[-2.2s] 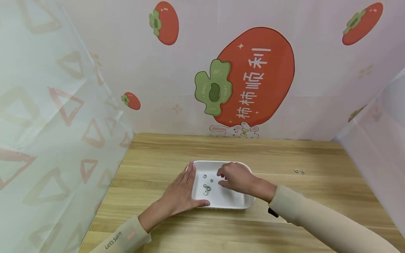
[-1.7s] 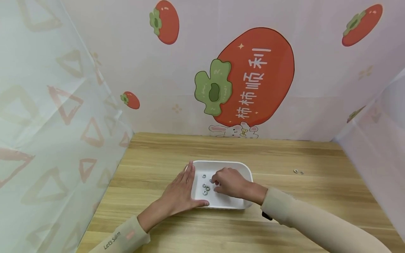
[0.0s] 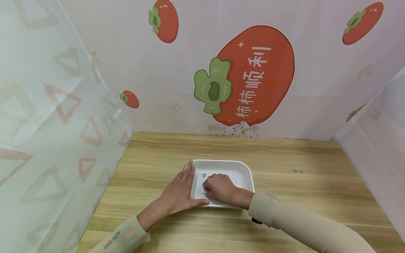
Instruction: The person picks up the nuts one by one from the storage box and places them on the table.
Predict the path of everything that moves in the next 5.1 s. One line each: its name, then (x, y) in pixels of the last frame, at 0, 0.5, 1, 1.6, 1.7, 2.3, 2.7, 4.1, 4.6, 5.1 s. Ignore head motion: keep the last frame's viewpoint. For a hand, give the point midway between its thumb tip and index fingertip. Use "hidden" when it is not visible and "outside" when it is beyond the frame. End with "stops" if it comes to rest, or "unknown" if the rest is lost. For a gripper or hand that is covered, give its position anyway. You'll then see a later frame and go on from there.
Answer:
silver metal nut: (204, 192) (204, 192) (205, 191) (210, 184) (211, 183) (218, 178) (224, 174) (268, 172) (280, 173) (293, 172)
right hand: (207, 194) (206, 194) (206, 195) (209, 187) (210, 186) (216, 181) (222, 178) (266, 174) (278, 176) (291, 174)

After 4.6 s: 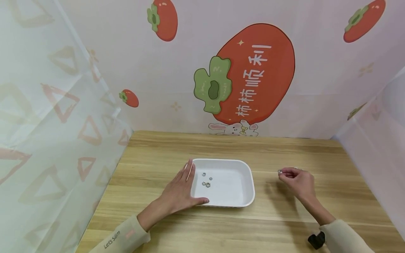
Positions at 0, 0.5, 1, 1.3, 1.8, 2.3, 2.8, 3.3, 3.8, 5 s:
silver metal nut: (280, 172) (294, 171) (305, 172) (311, 172) (310, 172) stops
right hand: (278, 175) (291, 173) (304, 177) (311, 176) (309, 175) (308, 177) (308, 176) (308, 175) (305, 162) (238, 167)

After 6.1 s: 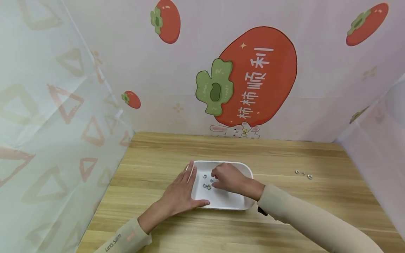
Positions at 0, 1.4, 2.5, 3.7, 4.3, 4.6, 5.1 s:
large dark metal nut: (209, 187) (209, 186) (213, 185) (226, 176) (241, 170) (250, 169) (270, 167)
right hand: (209, 183) (208, 190) (210, 188) (223, 180) (239, 174) (248, 173) (268, 171)

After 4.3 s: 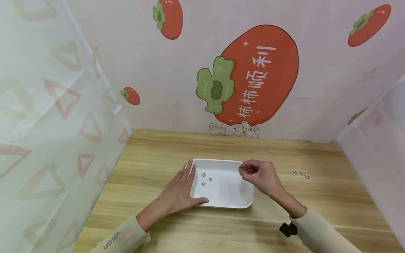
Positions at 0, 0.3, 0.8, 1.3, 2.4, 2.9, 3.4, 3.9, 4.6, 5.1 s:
large dark metal nut: (240, 169) (250, 168) (269, 166) (282, 165) (291, 169) (289, 171) (289, 171) (289, 171) hidden hidden
right hand: (238, 173) (248, 171) (267, 170) (280, 167) (290, 171) (288, 174) (288, 174) (288, 174) (279, 166) (262, 162)

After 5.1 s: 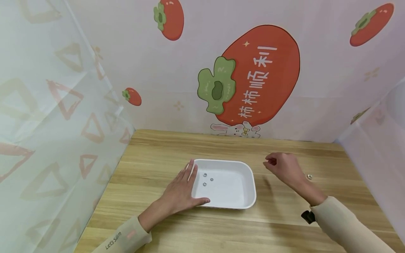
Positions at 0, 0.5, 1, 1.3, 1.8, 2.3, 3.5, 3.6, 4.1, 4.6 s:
right hand: (264, 163) (246, 165) (229, 166) (221, 169) (212, 176) (210, 179) (209, 180) (209, 180) (211, 182) (212, 181)

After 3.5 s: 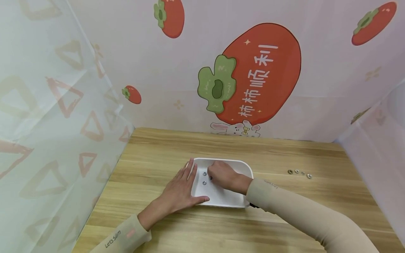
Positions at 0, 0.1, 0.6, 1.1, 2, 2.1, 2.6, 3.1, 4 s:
small silver nut: (211, 178) (211, 178) (211, 178) (213, 177) (224, 172) (226, 172) (235, 170) (248, 168) (271, 167)
right hand: (208, 179) (208, 179) (210, 181) (212, 180) (221, 174) (223, 175) (233, 174) (246, 171) (269, 169)

